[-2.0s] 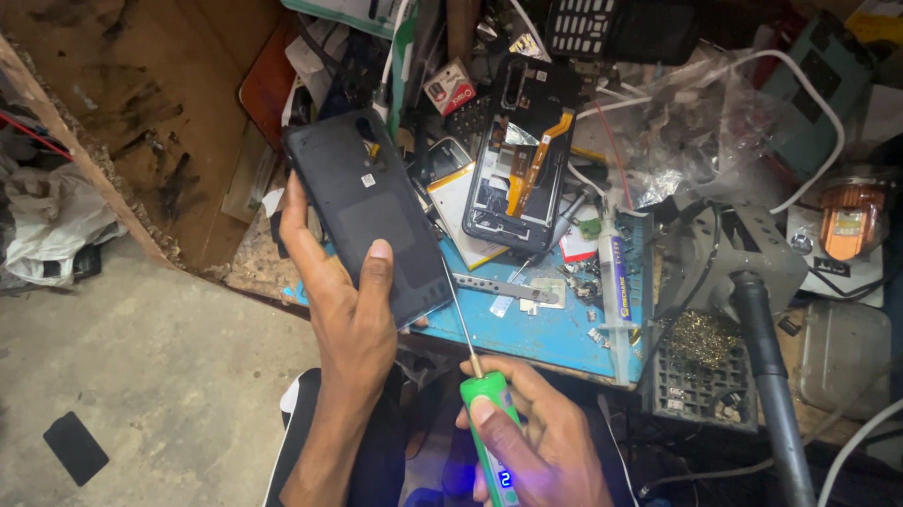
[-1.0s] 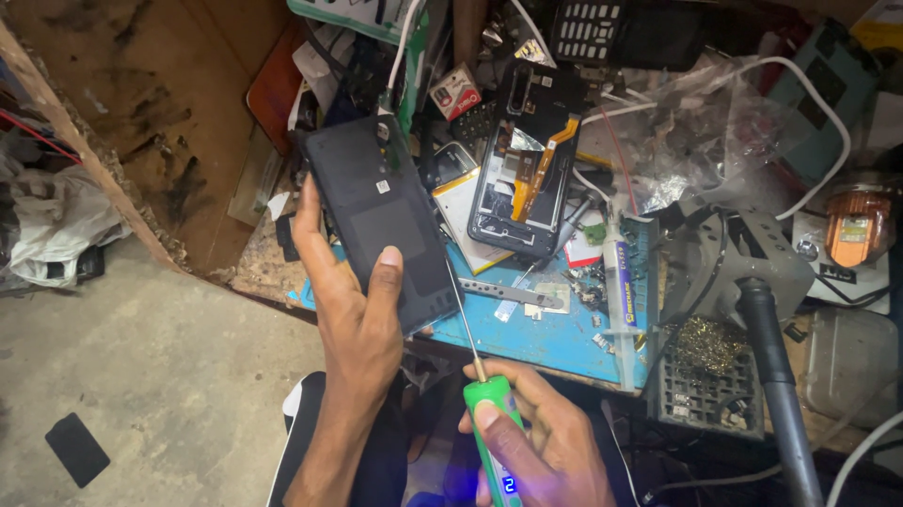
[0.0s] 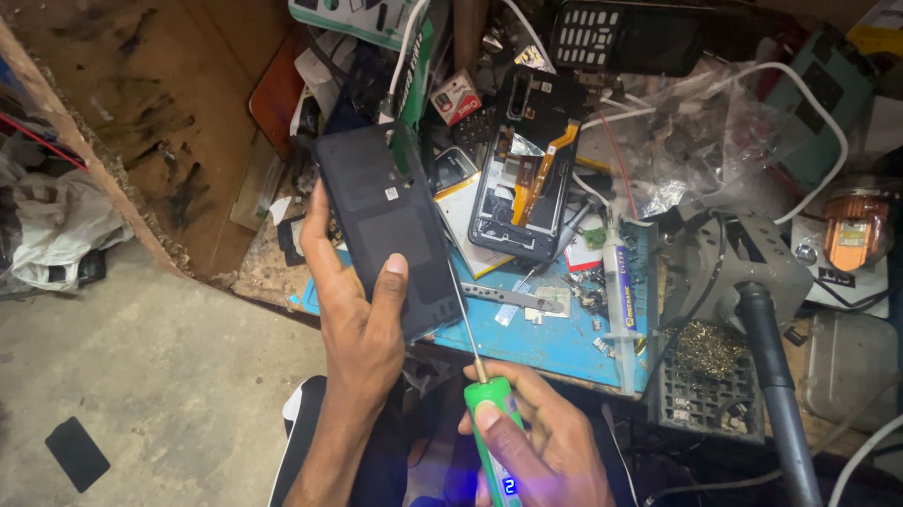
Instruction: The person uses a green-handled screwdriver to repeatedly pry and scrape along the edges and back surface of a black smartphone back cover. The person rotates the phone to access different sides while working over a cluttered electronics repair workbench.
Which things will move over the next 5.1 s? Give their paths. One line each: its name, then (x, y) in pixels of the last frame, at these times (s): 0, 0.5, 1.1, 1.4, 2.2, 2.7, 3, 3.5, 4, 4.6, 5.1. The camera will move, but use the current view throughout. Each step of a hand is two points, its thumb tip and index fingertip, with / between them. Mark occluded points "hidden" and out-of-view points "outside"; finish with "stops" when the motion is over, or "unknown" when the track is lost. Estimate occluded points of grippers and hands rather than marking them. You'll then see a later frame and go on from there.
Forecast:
black smartphone back cover: (388, 230) (390, 230) (394, 232) (397, 234) (400, 236) (404, 237) (403, 239) (397, 236) (407, 252) (400, 247) (441, 273)
left hand: (397, 251)/(321, 185) (398, 254)/(324, 185) (400, 258)/(327, 183) (401, 258)/(332, 184) (405, 260)/(336, 185) (408, 263)/(341, 188) (409, 263)/(338, 188) (402, 253)/(401, 230) (411, 260)/(411, 264) (377, 253)/(388, 272) (429, 281)/(440, 298)
right hand: (483, 409)/(472, 368) (484, 409)/(472, 366) (483, 406)/(474, 363) (482, 402)/(471, 360) (479, 396)/(471, 358) (479, 393)/(471, 356) (483, 391)/(476, 352) (469, 414)/(470, 355) (456, 430)/(459, 367) (505, 453)/(454, 401) (496, 428)/(494, 352)

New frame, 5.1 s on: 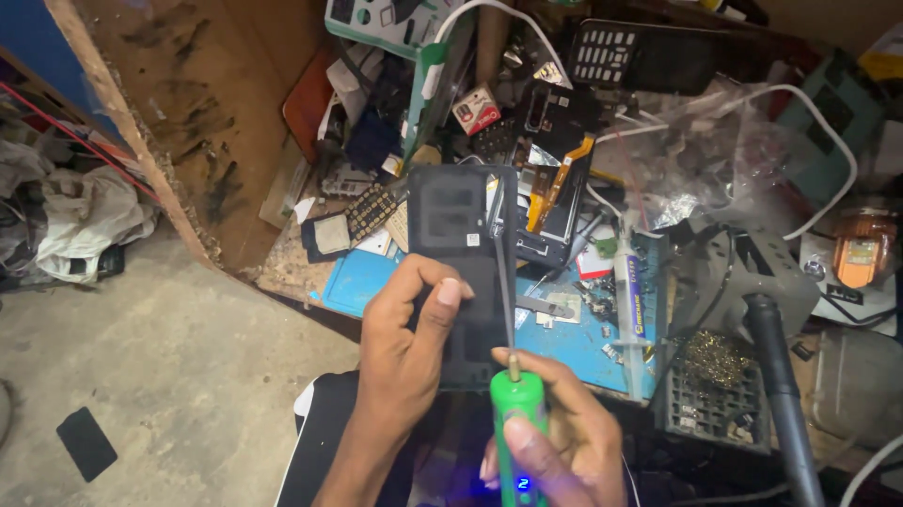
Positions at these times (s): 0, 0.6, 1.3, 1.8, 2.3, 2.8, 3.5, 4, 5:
black smartphone back cover: (461, 276) (518, 267) (500, 276) (426, 263) (432, 275) (428, 285) (430, 300) stops
green-handled electric screwdriver: (519, 420) (563, 409) (554, 413) (534, 415) (552, 408) (499, 421) (505, 424) (500, 426) (495, 428)
left hand: (452, 282)/(460, 300) (369, 263)/(393, 292) (383, 250)/(378, 210) (405, 272)/(400, 253) (408, 284)/(414, 260) (409, 292)/(383, 230) (407, 310)/(377, 253) (403, 312)/(374, 257) (400, 312)/(370, 263)
right hand: (510, 428)/(508, 356) (564, 409)/(564, 347) (555, 414)/(551, 347) (540, 420)/(526, 354) (561, 405)/(559, 342) (513, 404)/(515, 334) (520, 401)/(506, 357) (517, 409)/(499, 366) (513, 411)/(494, 370)

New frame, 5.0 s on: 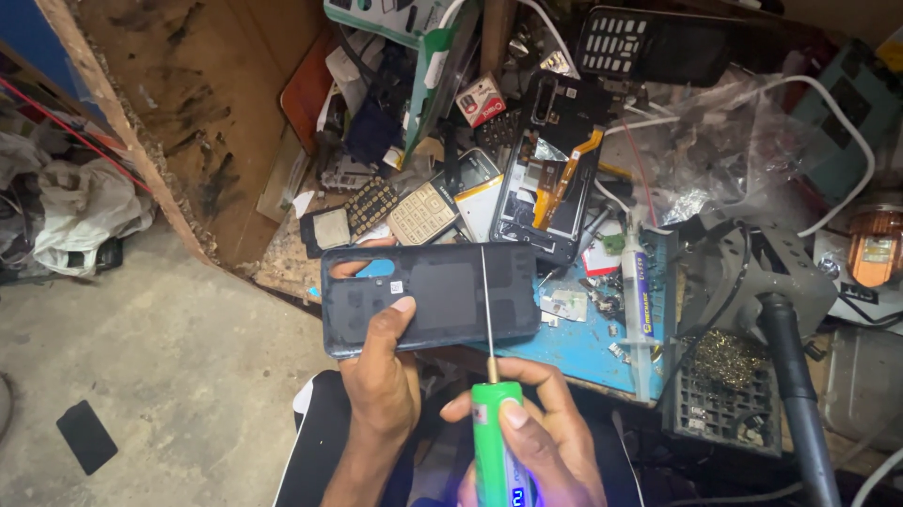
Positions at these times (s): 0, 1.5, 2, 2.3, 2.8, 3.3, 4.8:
green-handled electric screwdriver: (498, 425) (494, 424) (473, 427) (467, 429) (468, 429) (463, 430) (455, 432)
right hand: (517, 409)/(497, 367) (513, 405)/(497, 361) (493, 411)/(478, 377) (484, 420)/(473, 375) (484, 418)/(475, 374) (480, 422)/(472, 378) (466, 423)/(468, 382)

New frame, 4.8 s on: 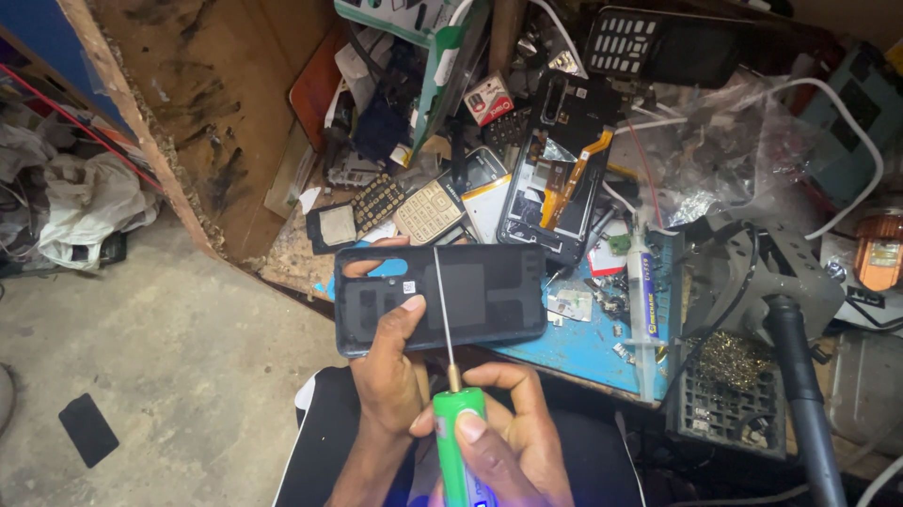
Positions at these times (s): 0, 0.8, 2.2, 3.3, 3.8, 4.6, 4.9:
black smartphone back cover: (440, 297) (441, 296) (439, 296) (437, 296) (437, 296) (456, 282) (526, 310)
green-handled electric screwdriver: (461, 430) (471, 428) (498, 424) (509, 422) (519, 420) (546, 409) (578, 404)
left hand: (415, 305)/(391, 254) (416, 300)/(392, 256) (412, 302)/(384, 257) (413, 302)/(390, 256) (411, 302)/(387, 258) (377, 293)/(394, 230) (334, 339)/(482, 261)
right hand: (473, 421)/(474, 380) (480, 420)/(482, 373) (511, 407)/(513, 366) (525, 403)/(523, 362) (536, 402)/(531, 361) (575, 407)/(559, 331) (615, 402)/(597, 325)

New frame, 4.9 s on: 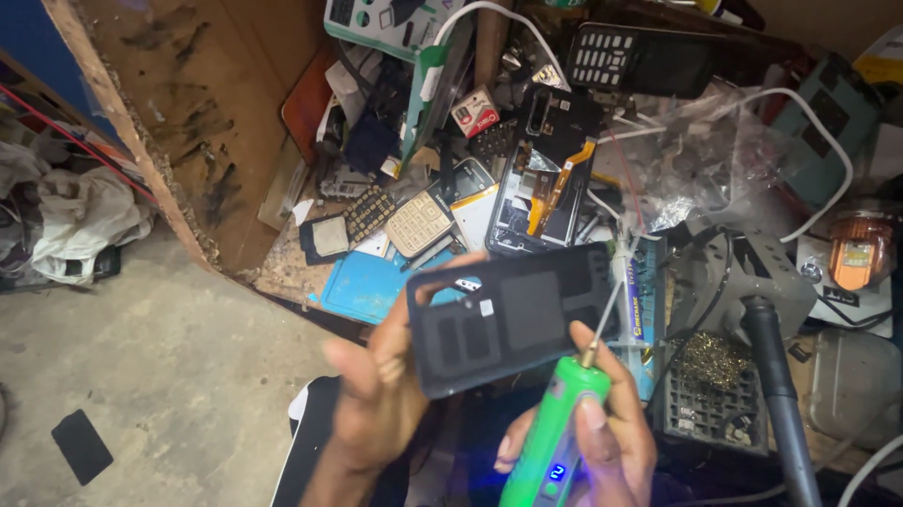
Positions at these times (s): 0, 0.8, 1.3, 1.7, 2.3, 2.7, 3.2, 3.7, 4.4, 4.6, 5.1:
black smartphone back cover: (511, 318) (415, 284) (413, 294) (418, 298) stops
green-handled electric screwdriver: (564, 410) (521, 419) (536, 413) (486, 429) (489, 428) (486, 431) (488, 431) (496, 428) (501, 428) stops
left hand: (321, 351)/(467, 271) (398, 302)/(380, 268) (374, 289)/(376, 263) (390, 288)/(379, 248) (387, 297)/(380, 257) stops
right hand: (600, 407)/(582, 332) (519, 423)/(528, 348) (542, 403)/(554, 337) (503, 423)/(500, 352) (511, 409)/(494, 367) (506, 415)/(493, 365) (507, 413)/(497, 359) (515, 412)/(506, 357) (522, 412)/(511, 362) stops

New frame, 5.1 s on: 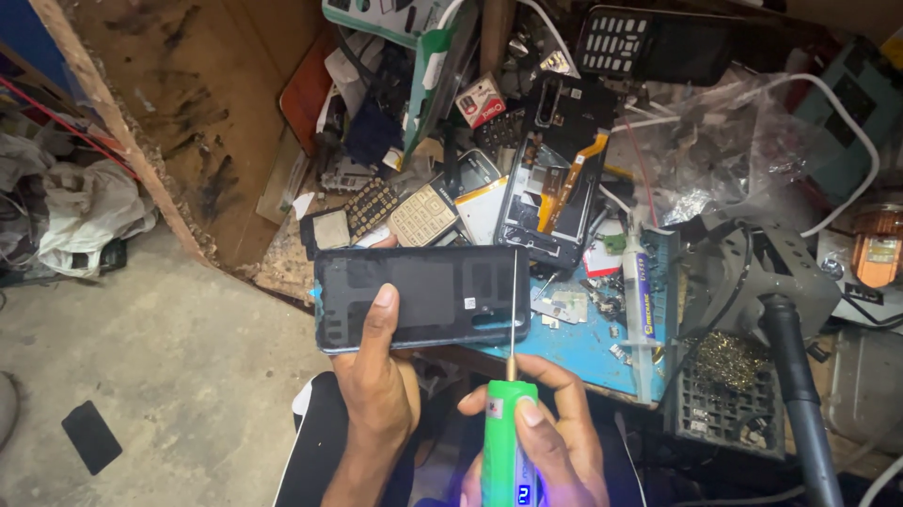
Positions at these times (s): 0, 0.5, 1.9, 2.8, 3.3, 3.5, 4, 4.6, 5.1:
black smartphone back cover: (422, 297) (426, 300) (429, 301) (429, 301) (423, 296) (423, 304) (495, 312) (552, 309) (399, 219)
green-handled electric screwdriver: (511, 424) (479, 430) (464, 433) (476, 429) (530, 421) (590, 411) (527, 417) (510, 424) (476, 428)
left hand: (385, 289)/(379, 246) (391, 291)/(385, 249) (394, 294)/(387, 250) (393, 294)/(389, 250) (386, 285)/(375, 253) (399, 280)/(387, 249) (458, 317)/(442, 253) (498, 335)/(499, 288) (341, 253)/(338, 220)
right hand: (531, 406)/(518, 357) (493, 423)/(490, 370) (477, 423)/(474, 376) (489, 416)/(484, 368) (550, 419)/(547, 351) (603, 418)/(610, 348) (528, 421)/(521, 354) (503, 438)/(505, 364) (467, 434)/(462, 368)

